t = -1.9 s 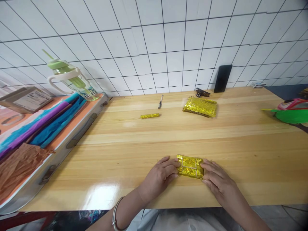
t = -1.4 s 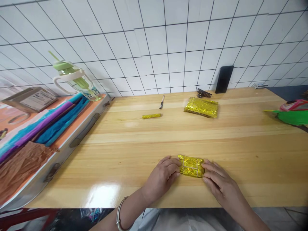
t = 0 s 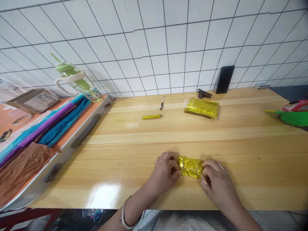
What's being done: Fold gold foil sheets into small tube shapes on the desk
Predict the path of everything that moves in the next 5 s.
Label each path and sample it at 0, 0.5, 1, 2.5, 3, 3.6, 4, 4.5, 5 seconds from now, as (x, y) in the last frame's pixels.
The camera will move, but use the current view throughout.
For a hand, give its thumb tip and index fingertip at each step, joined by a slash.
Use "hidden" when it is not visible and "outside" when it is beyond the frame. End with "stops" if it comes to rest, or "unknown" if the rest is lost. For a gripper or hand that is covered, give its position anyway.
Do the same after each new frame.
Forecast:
left hand: (178, 172)/(178, 173) (178, 171)/(178, 173) (176, 171)/(178, 172) (179, 186)/(183, 179) (186, 198)/(186, 178) (194, 204)/(190, 179) (192, 203)/(190, 179) (190, 203)/(188, 176) (187, 195)/(188, 176)
right hand: (206, 176)/(205, 179) (206, 175)/(205, 178) (206, 175)/(206, 178) (208, 183)/(199, 178) (202, 197)/(197, 182) (198, 195)/(194, 179) (200, 193)/(195, 179) (205, 195)/(200, 181) (205, 195)/(200, 182)

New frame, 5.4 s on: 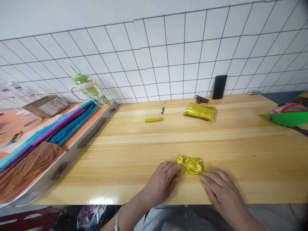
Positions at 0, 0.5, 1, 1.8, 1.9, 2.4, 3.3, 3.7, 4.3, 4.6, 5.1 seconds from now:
folded gold foil sheet: (191, 165) (190, 165) (190, 165) (190, 164) (190, 163) (190, 161) (190, 159) stops
left hand: (177, 177)/(184, 167) (177, 179)/(186, 169) (180, 175)/(185, 169) (178, 171)/(185, 168) (178, 170)/(185, 167) (178, 165)/(183, 165) (178, 157)/(180, 157) (178, 156)/(179, 155) (178, 155)/(179, 156) (178, 154)/(179, 157) (183, 158)/(189, 156)
right hand: (206, 183)/(200, 176) (205, 183)/(199, 176) (208, 179)/(199, 174) (206, 176)/(200, 172) (206, 174)/(199, 171) (206, 169)/(200, 166) (205, 162)/(202, 158) (203, 161)/(201, 158) (202, 160)/(200, 158) stops

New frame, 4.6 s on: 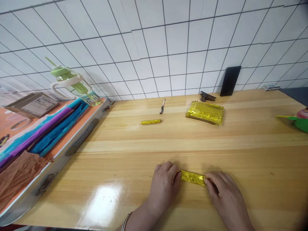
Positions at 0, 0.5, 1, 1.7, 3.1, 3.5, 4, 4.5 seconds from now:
folded gold foil sheet: (193, 178) (194, 179) (194, 179) (192, 179) (194, 182) (194, 183) (190, 179) (192, 172)
left hand: (178, 172)/(180, 174) (185, 179)/(191, 175) (199, 205)/(200, 181) (199, 221)/(198, 185) (186, 213)/(188, 186) (183, 190)/(187, 185) (182, 180)/(186, 178) (186, 173)/(190, 174)
right hand: (208, 180)/(206, 179) (208, 179)/(206, 179) (209, 181)/(207, 184) (193, 209)/(194, 182) (212, 213)/(205, 191) (209, 199)/(205, 187) (200, 184)/(197, 180) (195, 174)/(197, 178)

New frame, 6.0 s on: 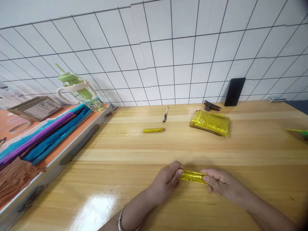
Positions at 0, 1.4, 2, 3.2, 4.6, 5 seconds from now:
folded gold foil sheet: (193, 176) (193, 183) (193, 175) (188, 170) (198, 172) (191, 170)
left hand: (183, 170)/(182, 177) (186, 176)/(177, 185) (184, 173)/(183, 176) (187, 170)/(188, 177) (191, 181)/(193, 171) (180, 171)/(188, 168)
right hand: (204, 177)/(202, 186) (202, 181)/(204, 190) (205, 175)/(202, 181) (197, 175)/(192, 180) (213, 173)/(206, 172) (202, 174)/(197, 174)

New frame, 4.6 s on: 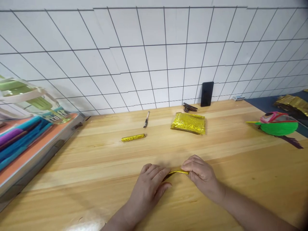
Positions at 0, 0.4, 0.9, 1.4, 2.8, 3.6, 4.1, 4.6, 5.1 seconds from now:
folded gold foil sheet: (176, 172) (170, 172) (169, 170) (171, 174) stops
left hand: (170, 182)/(172, 172) (160, 175)/(168, 170) (160, 175)/(165, 172) (163, 182)/(168, 175) (159, 171)/(163, 172) (160, 172)/(159, 177) (160, 170)/(161, 173) (158, 170)/(160, 174) (159, 170)/(159, 175)
right hand: (188, 170)/(182, 171) (180, 174)/(176, 174) (182, 170)/(176, 171) (181, 177)/(176, 175) (182, 169)/(178, 167) stops

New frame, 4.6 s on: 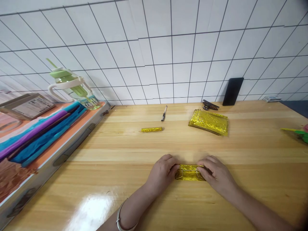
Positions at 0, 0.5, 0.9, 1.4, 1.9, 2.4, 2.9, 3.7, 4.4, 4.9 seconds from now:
folded gold foil sheet: (189, 173) (190, 173) (190, 172) (190, 174) (190, 175) (191, 176) (191, 175) (185, 165) (182, 168) (185, 172)
left hand: (176, 165)/(178, 169) (177, 166)/(177, 170) (177, 165)/(179, 169) (178, 171)/(181, 171) (178, 173)/(182, 176) (180, 173)/(182, 172) (179, 169)/(180, 172) (180, 175)/(181, 176) (186, 194)/(192, 179) (172, 181)/(174, 182)
right hand: (201, 167)/(198, 168) (201, 167)/(198, 168) (202, 167)/(198, 164) (204, 170)/(202, 172) (206, 177)/(201, 177) (202, 175)/(199, 173) (201, 168)/(199, 171) (194, 190)/(187, 187) (198, 181)/(193, 183) (204, 179)/(202, 184)

